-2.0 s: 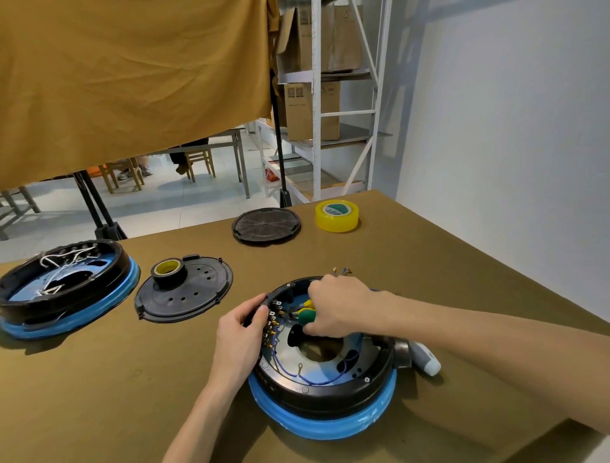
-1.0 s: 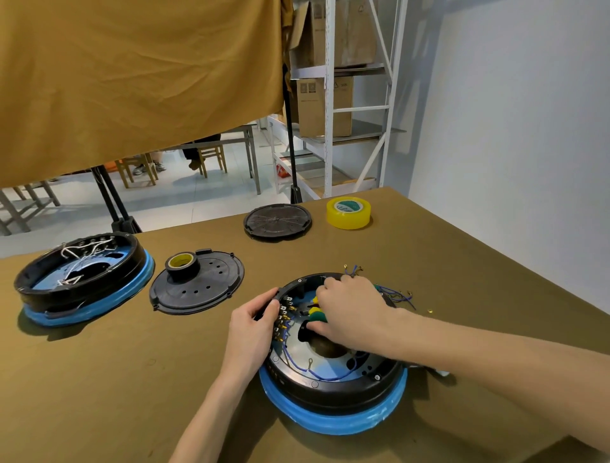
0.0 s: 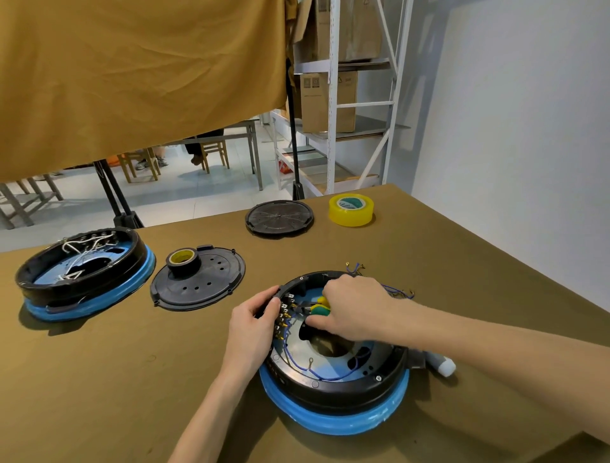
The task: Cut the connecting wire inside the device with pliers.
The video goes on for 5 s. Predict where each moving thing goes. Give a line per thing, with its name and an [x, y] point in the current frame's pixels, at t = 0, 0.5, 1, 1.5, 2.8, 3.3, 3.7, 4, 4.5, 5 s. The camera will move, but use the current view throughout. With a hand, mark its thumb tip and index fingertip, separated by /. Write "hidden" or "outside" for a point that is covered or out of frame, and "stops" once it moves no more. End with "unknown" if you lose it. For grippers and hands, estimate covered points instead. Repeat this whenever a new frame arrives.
green and yellow pliers: [321, 307] [321, 308] [319, 313] [322, 308] [325, 319] [321, 313] [321, 311] [316, 312] [315, 311] [315, 321]
right hand: [304, 315]/[330, 297] [305, 318]/[330, 300] [303, 316]/[327, 298] [303, 317]/[330, 304] [304, 334]/[326, 309] [301, 327]/[327, 310] [304, 325]/[337, 307] [301, 325]/[331, 305] [302, 327]/[330, 302] [303, 328]/[327, 313]

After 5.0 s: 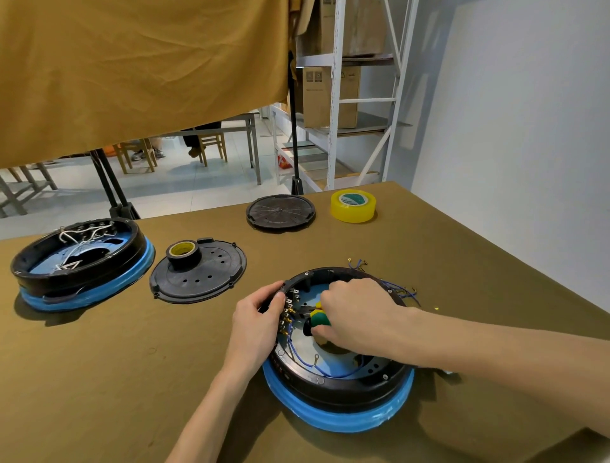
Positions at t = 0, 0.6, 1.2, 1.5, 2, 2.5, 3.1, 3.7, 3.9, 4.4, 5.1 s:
green and yellow pliers: [319, 316] [320, 317] [319, 324] [322, 322] [323, 323] [321, 324] [324, 324] [323, 327] [332, 317] stops
right hand: [307, 323]/[331, 309] [306, 324]/[331, 311] [307, 330]/[329, 307] [307, 331]/[331, 314] [312, 331]/[331, 307] [311, 330]/[333, 314] [310, 331]/[332, 317] [308, 335]/[329, 317] [319, 329]/[339, 318] [318, 331]/[346, 323] [318, 336]/[345, 321]

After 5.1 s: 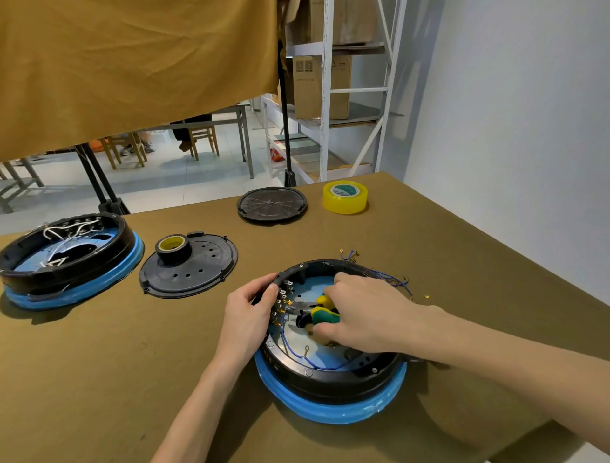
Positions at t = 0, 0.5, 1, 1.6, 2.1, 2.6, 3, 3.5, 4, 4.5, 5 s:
green and yellow pliers: [325, 311] [311, 309] [312, 318] [320, 313] [320, 315] [317, 315] [325, 317] [317, 325] [310, 321] [312, 325] [316, 331]
right hand: [309, 326]/[335, 311] [303, 317]/[326, 296] [307, 325]/[328, 312] [308, 329]/[331, 315] [309, 327]/[332, 314] [310, 327]/[332, 312] [316, 327]/[344, 316] [305, 339]/[332, 324] [309, 331]/[330, 310] [316, 332]/[330, 318] [327, 335]/[329, 321]

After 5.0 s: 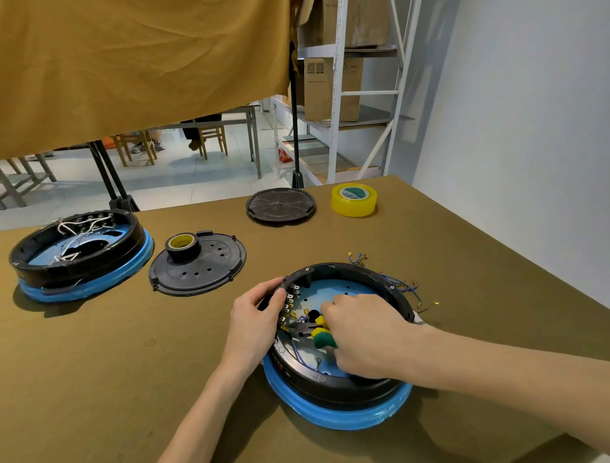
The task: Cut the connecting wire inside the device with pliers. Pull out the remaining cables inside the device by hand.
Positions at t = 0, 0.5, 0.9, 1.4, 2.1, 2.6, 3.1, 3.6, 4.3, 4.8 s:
green and yellow pliers: [324, 334] [328, 334] [327, 330] [327, 332] [330, 329] [329, 330] [330, 330] [362, 285] [429, 263] [424, 273]
long blue wire with brass terminals: [309, 368] [309, 368] [309, 368] [309, 368] [309, 368] [309, 368] [309, 368] [338, 334] [337, 322] [337, 322]
right hand: [335, 339]/[338, 324] [340, 336]/[338, 322] [342, 334]/[346, 324] [342, 336]/[345, 327] [344, 336]/[348, 327] [342, 337]/[345, 327] [344, 338]/[343, 328] [364, 304]/[363, 296] [407, 269]/[418, 277] [404, 266]/[416, 252]

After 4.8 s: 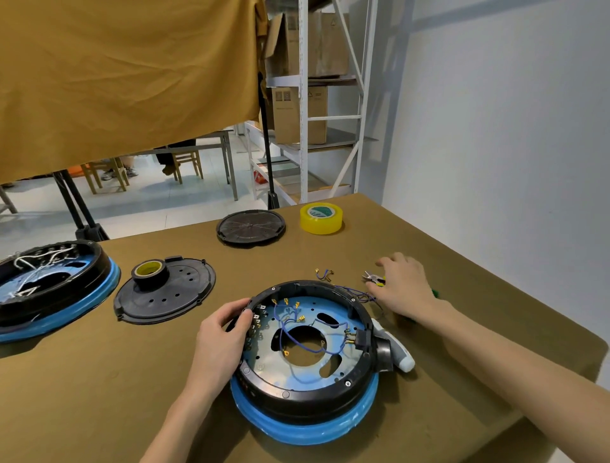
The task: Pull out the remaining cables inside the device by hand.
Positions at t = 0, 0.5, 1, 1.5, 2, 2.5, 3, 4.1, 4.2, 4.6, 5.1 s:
green and yellow pliers: [383, 284] [395, 290] stops
round black and blue device with blue wiring: [305, 358] [294, 361] [286, 358] [286, 358] [285, 353] [282, 374] [311, 371] [307, 374] stops
long blue wire with brass terminals: [295, 343] [295, 343] [295, 343] [295, 343] [295, 343] [295, 343] [295, 343] [307, 406] [313, 401] [320, 393] [319, 395]
left hand: [247, 308]/[252, 296] [348, 337]/[340, 330] [324, 323]/[307, 342] [325, 323]/[321, 330] [277, 286]/[275, 268] [270, 307]/[249, 304] [260, 313]/[270, 302] [255, 316]/[270, 305] stops
right hand: [365, 279]/[376, 264] [326, 290]/[317, 296] [311, 283]/[301, 283] [311, 283]/[298, 282] [314, 292]/[328, 283] [330, 321]/[336, 321] [316, 295]/[315, 284] [287, 313]/[295, 323] [288, 313]/[293, 326] [292, 311]/[291, 326] [291, 318]/[298, 335]

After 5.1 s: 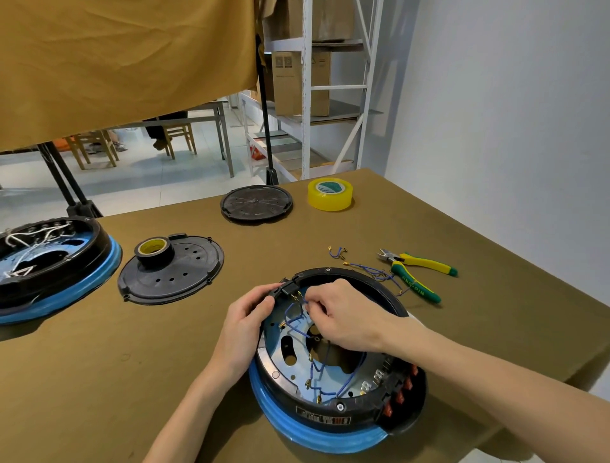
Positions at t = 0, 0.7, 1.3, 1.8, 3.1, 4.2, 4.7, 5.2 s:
long blue wire with brass terminals: [351, 378] [357, 361] [361, 343] [364, 223] [338, 248] stops
right hand: [312, 298]/[322, 316] [326, 286]/[331, 307] [326, 268]/[319, 273] [362, 187]/[351, 180] [299, 307]/[298, 317] [308, 312]/[303, 323] [313, 307]/[303, 323] [311, 303]/[302, 318]

